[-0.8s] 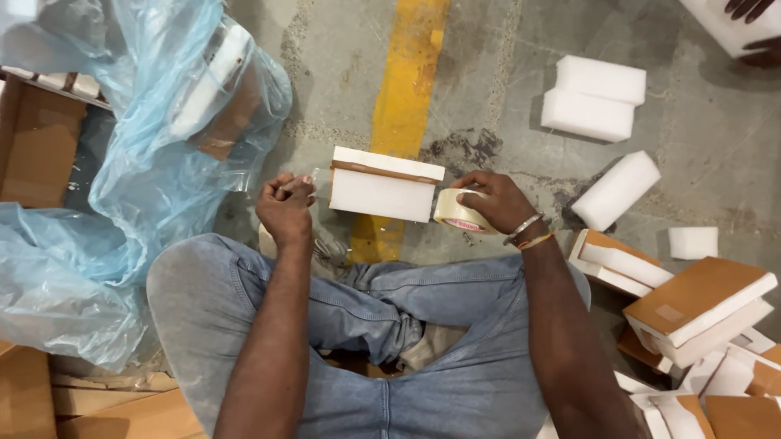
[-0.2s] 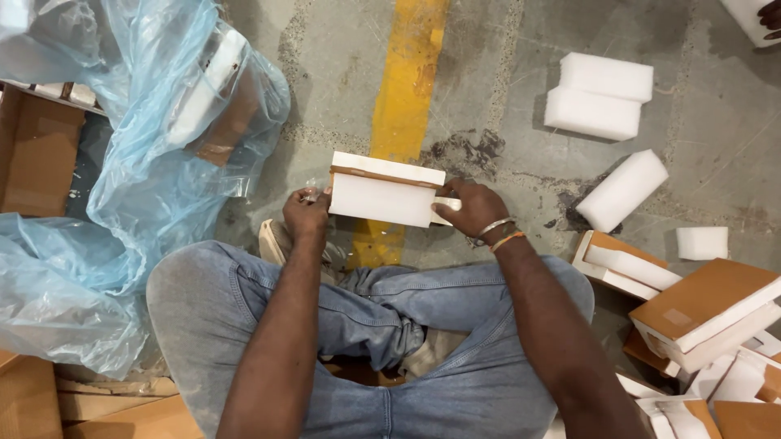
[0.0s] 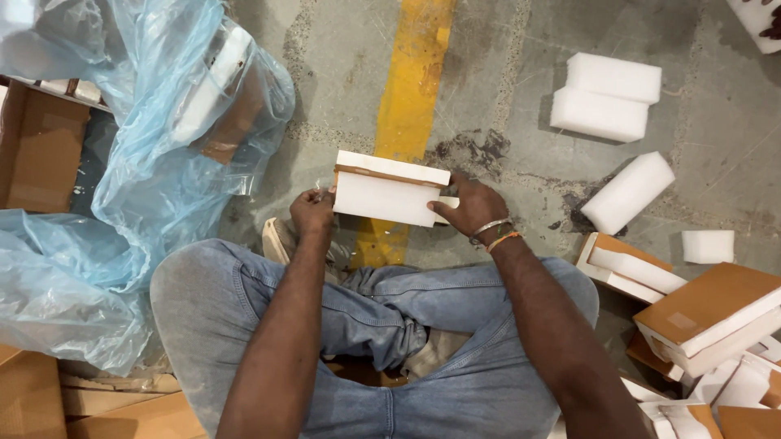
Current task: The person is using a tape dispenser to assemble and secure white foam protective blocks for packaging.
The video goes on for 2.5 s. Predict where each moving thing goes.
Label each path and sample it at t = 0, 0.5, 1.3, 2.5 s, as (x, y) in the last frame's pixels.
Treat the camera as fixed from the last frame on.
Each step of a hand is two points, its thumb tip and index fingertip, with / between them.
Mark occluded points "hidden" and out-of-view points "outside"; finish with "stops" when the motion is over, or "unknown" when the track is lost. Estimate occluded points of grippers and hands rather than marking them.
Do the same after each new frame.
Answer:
white foam and brown cardboard block assembly: (389, 189) (390, 187) (401, 198) (430, 208)
roll of clear tape: (454, 209) (453, 208) (468, 215) (501, 256)
left hand: (334, 190)/(324, 191) (333, 185)/(331, 189) (382, 191)/(373, 186) (376, 208)/(366, 206)
right hand: (431, 208)/(449, 183) (432, 206)/(450, 167) (445, 215)/(453, 178) (497, 194)/(493, 208)

